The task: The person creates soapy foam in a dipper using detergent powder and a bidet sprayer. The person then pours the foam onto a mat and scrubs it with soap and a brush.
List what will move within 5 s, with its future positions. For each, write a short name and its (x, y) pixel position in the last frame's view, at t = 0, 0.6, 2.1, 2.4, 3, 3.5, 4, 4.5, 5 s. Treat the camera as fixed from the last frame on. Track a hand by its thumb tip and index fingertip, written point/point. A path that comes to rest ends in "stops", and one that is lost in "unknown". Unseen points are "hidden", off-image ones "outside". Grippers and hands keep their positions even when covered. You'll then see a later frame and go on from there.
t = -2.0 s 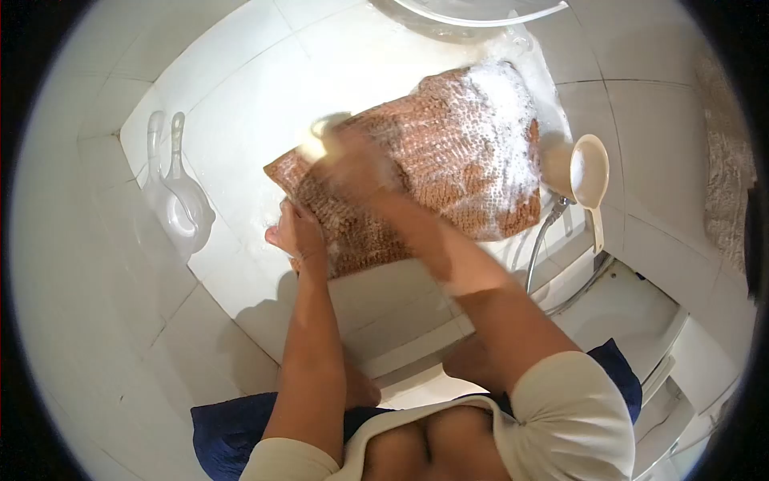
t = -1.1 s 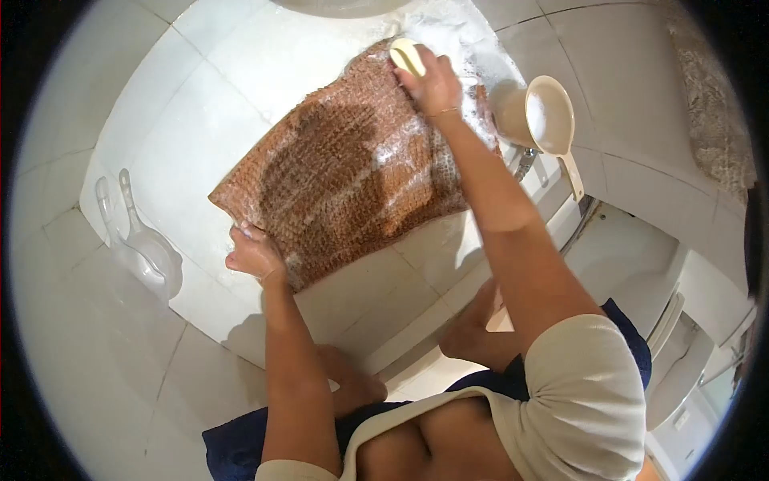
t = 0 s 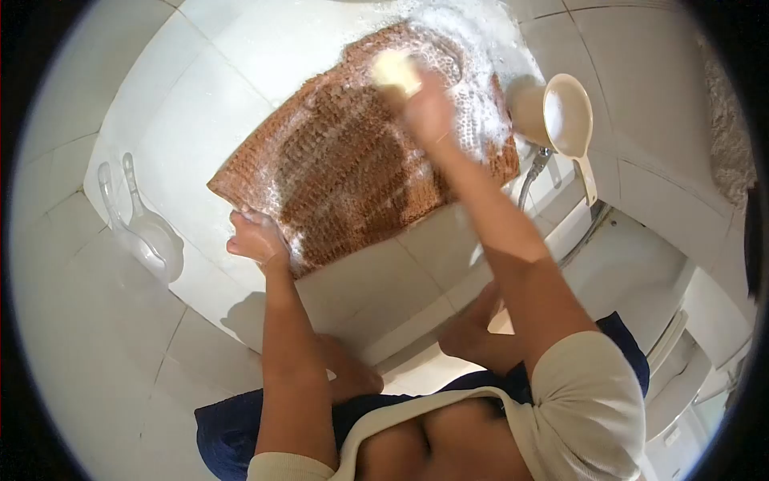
brown chenille bath mat: (367, 150) (355, 150) (369, 143) (372, 144) (365, 140) (377, 143) (386, 149) (361, 162) (352, 159)
pale yellow scrub brush: (395, 72) (277, 126) (421, 71) (354, 115) (381, 51) (365, 110) (456, 82) (400, 108) (423, 97)
left hand: (251, 214)/(245, 215) (249, 213)/(247, 216) (249, 205)/(242, 209) (250, 207)/(241, 209) (249, 209)/(238, 209) (248, 209)/(242, 212) (330, 101)/(312, 94) (270, 194)/(248, 181) (261, 209)/(252, 210)
right hand: (383, 91)/(399, 77) (278, 143)/(288, 113) (414, 86)/(435, 68) (363, 127)/(362, 104) (370, 66)/(379, 51) (363, 115)/(362, 106) (444, 95)/(468, 75) (385, 119)/(407, 96) (417, 117)/(438, 93)

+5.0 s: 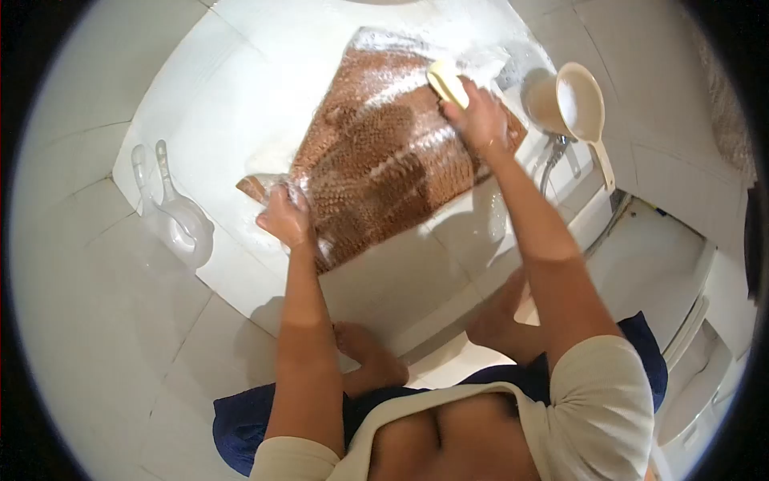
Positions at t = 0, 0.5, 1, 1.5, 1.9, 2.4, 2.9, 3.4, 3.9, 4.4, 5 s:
brown chenille bath mat: (384, 147) (381, 149) (386, 144) (389, 141) (389, 144) (398, 143) (420, 156) (420, 117) (419, 103) (401, 128) (396, 129)
pale yellow scrub brush: (448, 87) (382, 46) (368, 43) (404, 70) (481, 80) (546, 119) (535, 175) (530, 189) (525, 202) (528, 201) (518, 186)
left hand: (296, 192)/(287, 192) (296, 184)/(291, 191) (299, 181)/(292, 192) (296, 180)/(288, 188) (296, 179)/(289, 188) (338, 151)/(318, 144) (348, 81)/(327, 88) outside (294, 158)/(299, 151) (341, 188)/(329, 193) (331, 187)/(322, 193)
right hand: (444, 104)/(461, 84) (384, 67)/(388, 42) (361, 63)/(369, 44) (408, 95)/(417, 84) (471, 99)/(484, 77) (570, 123)/(530, 107) (526, 179)/(548, 182) (532, 114)/(518, 106) (526, 96)/(519, 98) (513, 206)/(541, 183) (497, 189)/(524, 177)

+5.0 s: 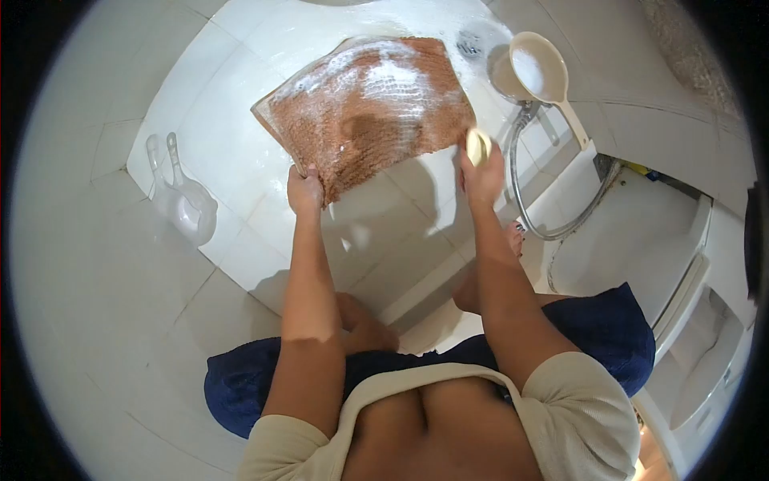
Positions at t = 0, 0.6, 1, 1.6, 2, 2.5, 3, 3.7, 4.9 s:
brown chenille bath mat: (367, 108) (360, 112) (361, 109) (358, 105) (353, 105) (341, 109) (352, 100) (362, 101) (361, 110)
pale yellow scrub brush: (478, 148) (448, 66) (432, 99) (436, 51) (368, 46) (312, 43) (251, 75) (402, 76) (311, 127)
left hand: (311, 161)/(306, 168) (300, 158)/(300, 166) (305, 162)/(307, 158) (305, 157)/(307, 152) (300, 158)/(303, 157) (297, 154)/(301, 157) (297, 152)/(299, 151) (276, 82)/(262, 84) (307, 157)/(308, 153)
right hand: (462, 154)/(489, 142) (442, 78)/(458, 58) (435, 114)/(442, 93) (433, 64)/(447, 49) (373, 53)/(373, 35) (315, 63)/(314, 46) (253, 93)/(253, 71) (398, 91)/(415, 71) (358, 78)/(353, 65)

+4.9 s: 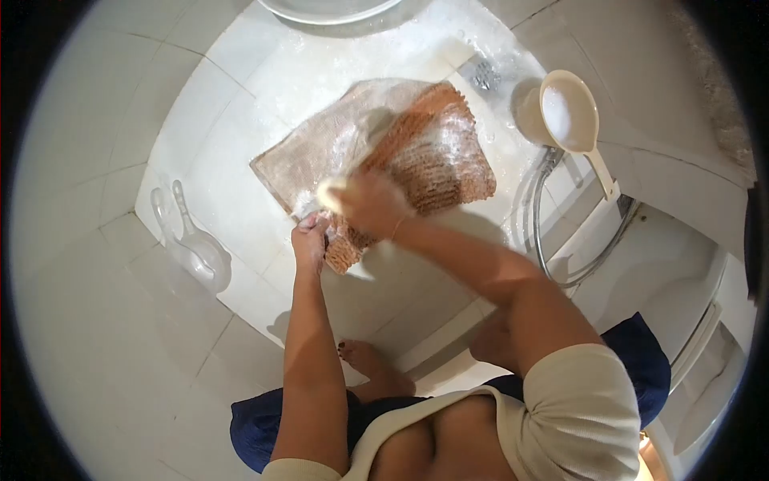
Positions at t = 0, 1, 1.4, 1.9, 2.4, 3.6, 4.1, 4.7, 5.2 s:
brown chenille bath mat: (382, 162) (379, 165) (369, 166) (374, 161) (378, 158) (384, 148) (381, 147) (387, 140) (396, 156)
pale yellow scrub brush: (333, 195) (443, 76) (406, 96) (428, 87) (416, 93) (377, 112) (407, 98) (482, 138) (496, 184)
left hand: (326, 216)/(327, 210) (328, 211)/(328, 205) (328, 212)/(327, 205) (329, 211)/(330, 206) (328, 206)/(328, 201) (334, 194)/(337, 190) (335, 194)/(336, 188) (335, 192)/(337, 186) (334, 181)/(346, 187)
right hand: (381, 134)/(375, 118) (423, 98)/(437, 84) (388, 127)/(395, 110) (414, 102)/(425, 87) (395, 117)/(410, 99) (385, 117)/(394, 100) (393, 132)/(395, 118) (478, 152)/(495, 126) (537, 219)/(524, 179)

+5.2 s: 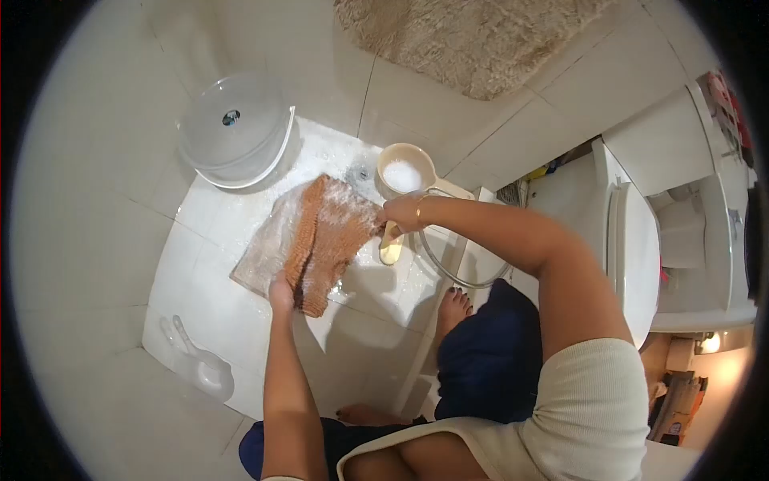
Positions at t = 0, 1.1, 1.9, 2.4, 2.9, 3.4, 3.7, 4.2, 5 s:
brown chenille bath mat: (308, 243) (357, 219) (357, 219) (357, 219) (357, 219) (357, 219) (357, 219) (357, 219) (308, 239)
beige plastic dipper: (405, 172) (405, 172) (405, 172) (405, 172) (405, 172) (405, 172) (405, 172) (405, 172) (364, 175)
beige shaggy mat: (475, 34) (455, 13) (478, 26) (416, 23) (411, 9) (444, 26) (445, 47) (482, 72) (482, 72)
left hand: (282, 272)/(291, 276) (402, 34)/(347, 8) (468, 75)/(440, 80) (434, 49)/(413, 53) (420, 26)/(392, 43) (394, 28)/(379, 34) (328, 54)/(321, 53) (309, 128)/(284, 122) (348, 188)/(349, 184)
right hand: (393, 237)/(377, 221) (481, 95)/(485, 71) (419, 72)/(403, 67) (374, 67)/(371, 66) (365, 65)/(365, 66) (406, 87)/(396, 86) (476, 104)/(471, 90) (454, 137)/(453, 134) (404, 199)/(417, 192)

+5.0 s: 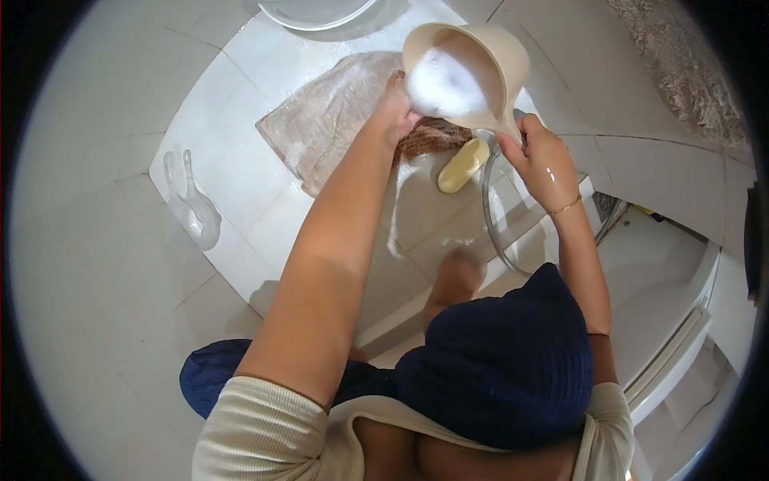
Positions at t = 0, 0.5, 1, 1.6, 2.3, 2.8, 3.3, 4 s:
brown chenille bath mat: (348, 120) (362, 123) (404, 50) (349, 106) (308, 128) (338, 121) (370, 105) (334, 122)
beige plastic dipper: (463, 75) (484, 79) (519, 90) (528, 95) (400, 63) (434, 79) (476, 64) (497, 67)
left hand: (435, 80)/(439, 77) (386, 148)/(375, 137) outside (262, 123)/(265, 101) (338, 87)/(344, 86) (300, 160)/(294, 155) (330, 111)/(332, 105) (182, 146)/(207, 148)
right hand: (500, 137)/(521, 137) (499, 141)/(505, 148) (525, 152)/(530, 157) (536, 162)/(541, 160) (452, 155)/(459, 144) (478, 150)/(486, 136) (502, 122)/(502, 122) (445, 112)/(434, 101)

